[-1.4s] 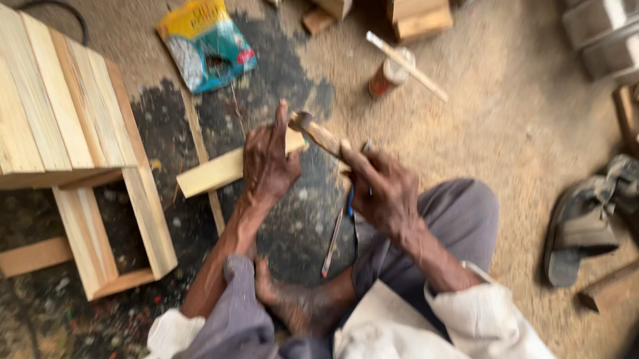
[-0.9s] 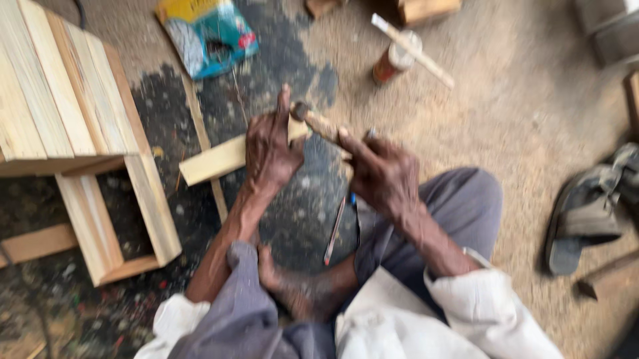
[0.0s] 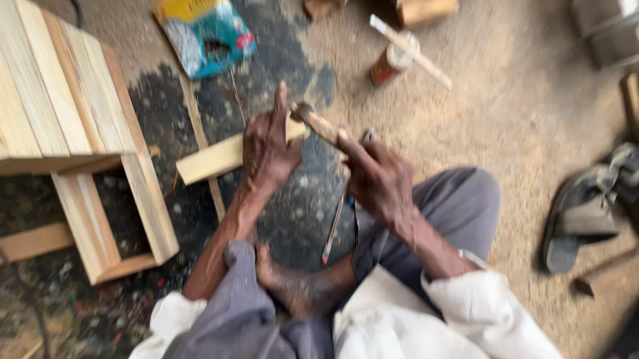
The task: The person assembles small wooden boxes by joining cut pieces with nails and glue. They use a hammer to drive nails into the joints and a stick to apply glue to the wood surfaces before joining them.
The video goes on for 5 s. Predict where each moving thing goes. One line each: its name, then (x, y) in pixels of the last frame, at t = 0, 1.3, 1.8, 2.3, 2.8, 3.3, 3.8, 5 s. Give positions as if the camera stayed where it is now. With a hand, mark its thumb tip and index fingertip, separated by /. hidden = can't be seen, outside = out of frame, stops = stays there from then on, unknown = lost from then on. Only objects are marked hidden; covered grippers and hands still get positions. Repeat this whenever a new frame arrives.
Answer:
hammer with wooden handle: (321, 127) (350, 160) (350, 160) (348, 154) stops
small rectangular wooden frame: (238, 154) (239, 149) (233, 148) (236, 150) (240, 148) (242, 146) (263, 171) (262, 167)
left hand: (302, 134)/(278, 83) (290, 137)/(284, 104) (271, 128)/(275, 106) (259, 136)/(278, 103) (277, 146)/(265, 100) (180, 178)/(184, 157) (230, 210)/(201, 189) (221, 196)/(201, 170)
right hand: (349, 160)/(344, 138) (346, 186)/(354, 156) (335, 183)/(350, 147) (294, 134)/(293, 124) (348, 133)/(340, 111) (293, 155)/(298, 111) (323, 160)/(316, 140) (324, 156)/(321, 136)

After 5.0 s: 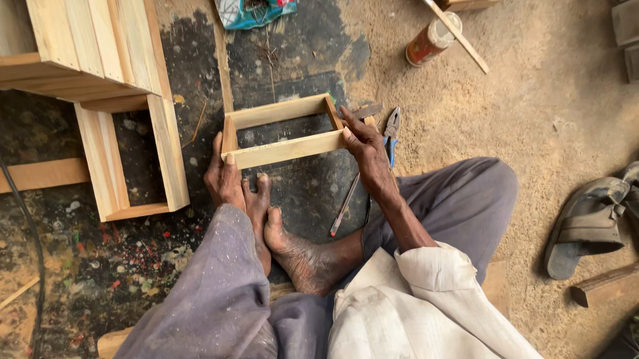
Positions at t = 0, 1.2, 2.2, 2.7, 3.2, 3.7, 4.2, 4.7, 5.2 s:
hammer with wooden handle: (371, 126) (364, 96) (363, 95) (378, 116) (386, 130) (386, 130) (386, 130) (386, 130) (380, 116)
small rectangular wooden frame: (284, 132) (287, 121) (287, 121) (284, 119) (282, 123) (282, 118) stops
left hand: (238, 156)/(221, 128) (299, 126)/(279, 86) (296, 125)/(280, 85) (286, 119)/(271, 84) (226, 99)/(229, 99) (228, 93)/(226, 84) (235, 134)/(214, 110) (230, 125)/(219, 111) (236, 119)/(223, 107)
right hand: (346, 130)/(344, 112) (366, 113)/(369, 107) (360, 123)/(365, 86) (368, 135)/(381, 107) (335, 160)/(327, 140) (335, 150)/(324, 129) (332, 143)/(333, 118) (331, 146)/(333, 127) (365, 128)/(372, 114)

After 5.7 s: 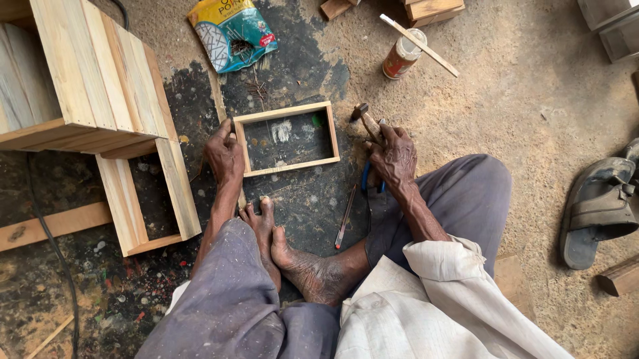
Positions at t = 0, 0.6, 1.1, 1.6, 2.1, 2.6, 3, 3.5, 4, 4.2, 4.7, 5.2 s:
hammer with wooden handle: (371, 127) (373, 129) (380, 123) (380, 125) (372, 127) (397, 142) (368, 148) stops
small rectangular wooden frame: (287, 139) (289, 136) (290, 119) (300, 140) (298, 142) (296, 144) (265, 155) (131, 206) (133, 191) (139, 184) (143, 185) (159, 173)
left hand: (231, 132)/(226, 112) (265, 133)/(249, 103) (279, 119)/(277, 111) (290, 150)/(289, 148) (293, 146)/(292, 147) (294, 142)/(299, 125) (252, 154)/(248, 143) (111, 220)/(111, 227) (109, 206)/(105, 204) (110, 204)/(109, 207) (106, 200)/(75, 202) (197, 215)/(138, 198)
right hand: (371, 144)/(380, 123) (365, 144)/(378, 125) (371, 139)/(388, 117) (376, 151)/(391, 119) (384, 157)/(380, 129) (391, 158)/(404, 131) (371, 163)/(375, 138) (369, 164)/(376, 139) (368, 164)/(376, 138) (369, 164)/(376, 139) (366, 164)/(374, 138) (358, 164)/(369, 137)

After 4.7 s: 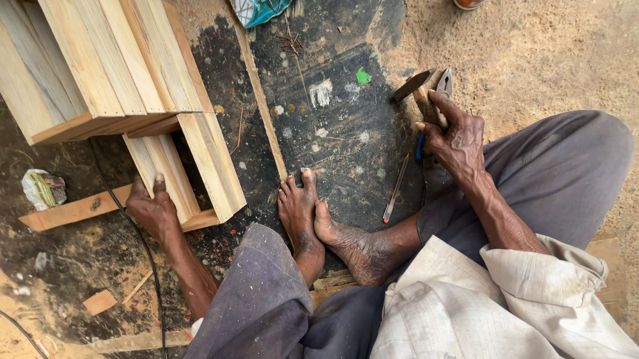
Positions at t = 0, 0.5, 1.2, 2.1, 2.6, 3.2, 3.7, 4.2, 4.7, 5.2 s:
hammer with wooden handle: (425, 106) (421, 106) (403, 105) (506, 84) (515, 86) (521, 86) (525, 91) (524, 88) (525, 86) (503, 109)
small rectangular wooden frame: (180, 172) (187, 170) (190, 198) stops
left hand: (160, 171)/(136, 173) (243, 184)/(187, 169) (293, 186)/(252, 174) (294, 143)/(267, 117) (275, 78)/(278, 23) (291, 61)/(279, 4) (285, 52)/outside (276, 51)/outside (275, 55)/outside (265, 64)/(224, 7)
right hand: (423, 124)/(435, 92) (413, 125)/(429, 91) (403, 123)/(416, 85) (494, 75)/(546, 48) (497, 71)/(545, 50) (491, 77)/(536, 49) (494, 66)/(543, 43) (490, 64)/(538, 39) (489, 67)/(536, 41) (507, 59)/(556, 33)

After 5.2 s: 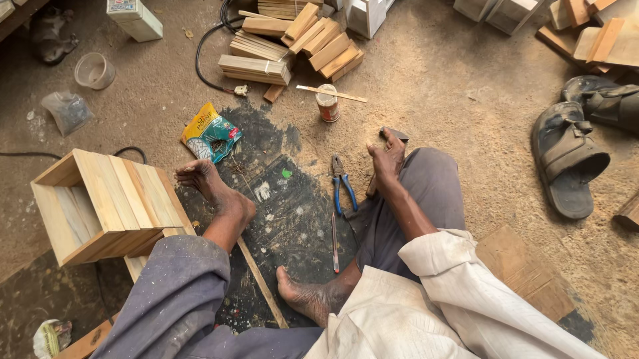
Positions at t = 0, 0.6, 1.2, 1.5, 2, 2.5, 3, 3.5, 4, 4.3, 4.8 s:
bunch of thin wooden slats: (261, 13) (261, 13) (261, 13) (261, 13) (252, 6) (248, 8) (255, 21) (252, 21) (251, 19) (249, 25) (246, 23)
left hand: (222, 185)/(191, 160) (238, 256)/(227, 247) (256, 46)/(256, 15) (269, 35)/outside (273, 30)/(274, 6) (254, 17)/outside (261, 41)/(275, 19) (260, 20)/(264, 11) (263, 34)/(278, 18) (263, 35)/(274, 16) (274, 41)/(272, 16)
right hand: (365, 138)/(386, 118) (388, 88)/(402, 78) (393, 91)/(404, 86) (393, 101)/(401, 97) (404, 100)/(407, 99) (409, 93)/(409, 94) stops

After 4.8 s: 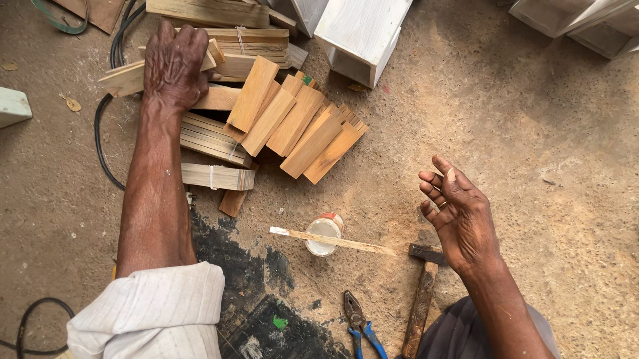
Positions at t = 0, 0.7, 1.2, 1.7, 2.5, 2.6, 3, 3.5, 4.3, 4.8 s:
bunch of thin wooden slats: (162, 70) (158, 81) (163, 76) (67, 100) (262, 323) (274, 311) (282, 310) stops
left hand: (216, 78)/(201, 43) (203, 79)/(189, 51) (179, 65)/(182, 49) (71, 58)/(22, 28) (253, 264)/(234, 246) (264, 256)/(243, 243) (242, 225)/(218, 213) (289, 113)/(256, 65) (264, 120)/(260, 96) (297, 139)/(342, 111)
right hand: (449, 175)/(435, 160) (448, 175)/(435, 160) (450, 174)/(436, 161) (451, 165)/(436, 153) (459, 148)/(440, 139) (458, 148)/(440, 138) (457, 154)/(439, 144) (454, 158)/(437, 148) (449, 162)/(433, 149) (446, 164)/(431, 148)

